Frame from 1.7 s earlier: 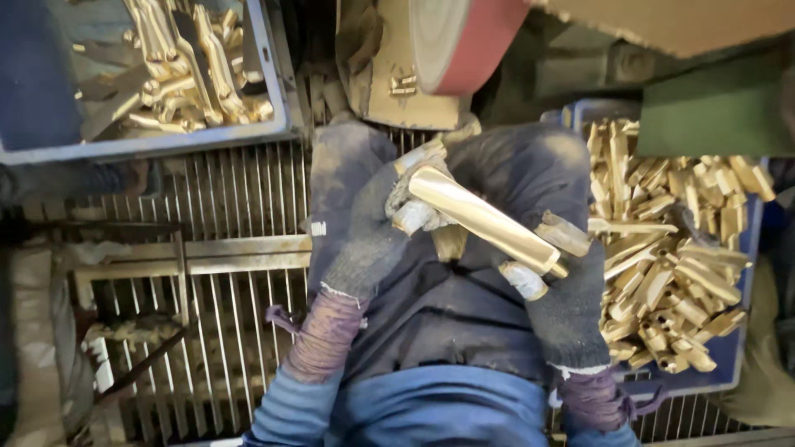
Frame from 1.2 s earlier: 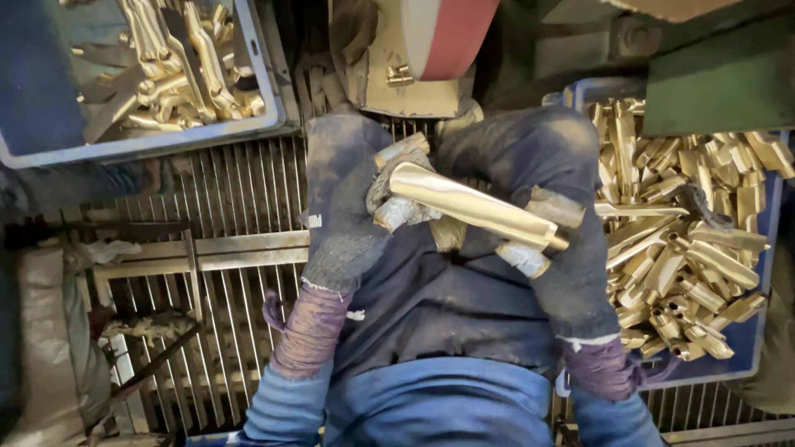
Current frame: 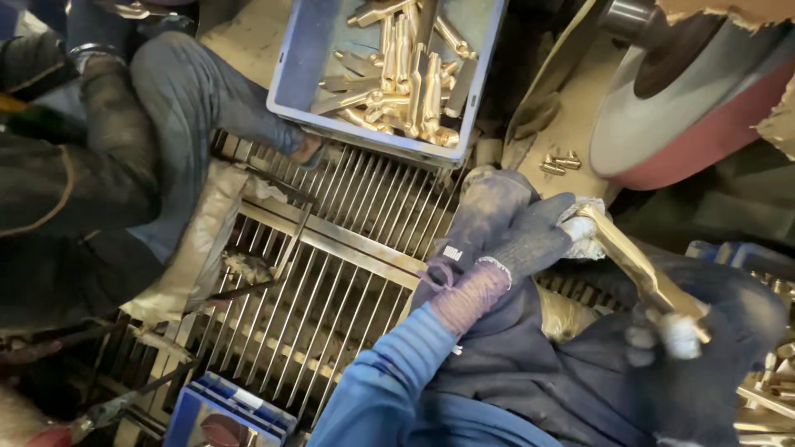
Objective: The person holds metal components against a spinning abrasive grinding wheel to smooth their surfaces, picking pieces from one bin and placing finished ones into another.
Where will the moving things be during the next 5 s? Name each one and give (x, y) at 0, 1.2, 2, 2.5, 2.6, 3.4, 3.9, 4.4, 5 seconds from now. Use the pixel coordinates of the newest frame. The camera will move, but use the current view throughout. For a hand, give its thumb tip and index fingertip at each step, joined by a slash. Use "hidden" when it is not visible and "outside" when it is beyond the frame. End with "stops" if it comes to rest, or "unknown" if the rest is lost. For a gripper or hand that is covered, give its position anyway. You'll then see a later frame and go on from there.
brass lever handle: (640, 269) (611, 250) (585, 230) (582, 223) (581, 223) (601, 266) (571, 346) (574, 258) (566, 231)
left hand: (591, 225)/(592, 213) (558, 212)/(559, 202) (542, 206)/(550, 210) (540, 206)/(546, 211) (540, 205)/(545, 210) (554, 217)/(549, 207) (552, 273)/(561, 240) (550, 214)/(560, 213) (546, 198)/(555, 199)
right hand: (682, 300)/(664, 295) (623, 245)/(641, 247) (597, 213)/(608, 213) (588, 212)/(597, 218) (587, 211)/(598, 217) (597, 307)/(632, 284) (625, 382)/(561, 357) (572, 273)/(570, 255) (569, 225)/(575, 208)

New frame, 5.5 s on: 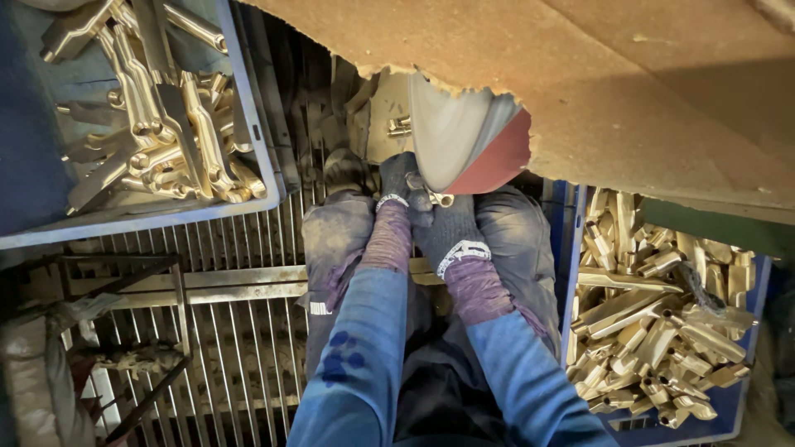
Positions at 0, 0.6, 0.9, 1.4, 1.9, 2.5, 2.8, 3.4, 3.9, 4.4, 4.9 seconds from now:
brass lever handle: (439, 195) (445, 200) (450, 246) (446, 328) (473, 319) (475, 224) (465, 208) (438, 188) (434, 186) (462, 196) (460, 303)
left hand: (417, 154)/(424, 154) (413, 154)/(420, 152) (411, 190)/(411, 172) (413, 289)/(407, 255) (416, 254)/(416, 221) (414, 190)/(411, 168) (407, 187)/(406, 165) (396, 175)/(401, 162) (396, 174)/(405, 170) (408, 181)/(405, 159) (408, 250)/(414, 219)
right hand: (406, 205)/(410, 187) (422, 234)/(434, 213) (449, 288)/(446, 262) (457, 397)/(460, 322) (522, 333)/(461, 322) (481, 268)/(507, 253) (457, 240)/(484, 225) (432, 208)/(446, 193) (425, 201)/(440, 191) (455, 233)/(476, 217) (529, 372)/(492, 318)

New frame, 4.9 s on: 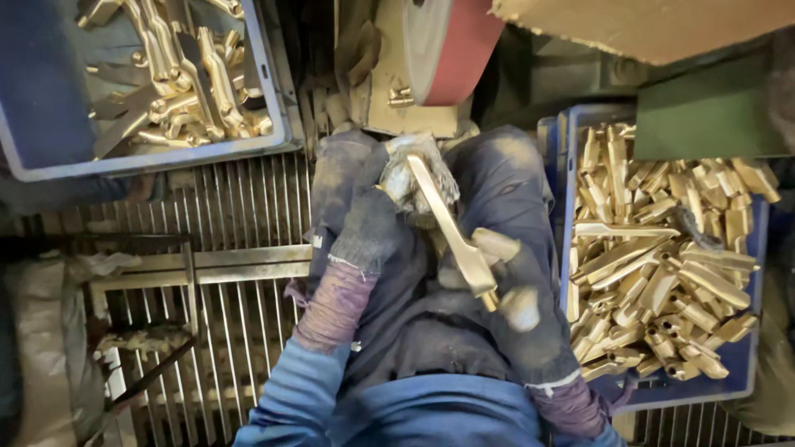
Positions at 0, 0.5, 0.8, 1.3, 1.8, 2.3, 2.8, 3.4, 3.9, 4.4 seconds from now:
brass lever handle: (452, 231) (446, 200) (437, 165) (432, 154) (427, 156) (438, 144) (456, 261) (441, 263) (443, 258) (420, 262)
left hand: (403, 193)/(408, 163) (398, 156)/(400, 136) (404, 139)/(406, 128) (408, 133)/(415, 130) (402, 128)/(409, 130) (408, 124)/(411, 113) (412, 196)/(414, 160) (375, 230)/(371, 196) (401, 207)/(414, 177) (370, 202)/(369, 178)
right hand: (516, 272)/(482, 236) (463, 184)/(426, 187) (448, 151)/(421, 147) (413, 150)/(418, 118) (416, 117)/(408, 117) (426, 143)/(414, 134) (468, 243)/(426, 249) (489, 269)/(449, 257) (470, 259)/(455, 239) (464, 253)/(438, 230)

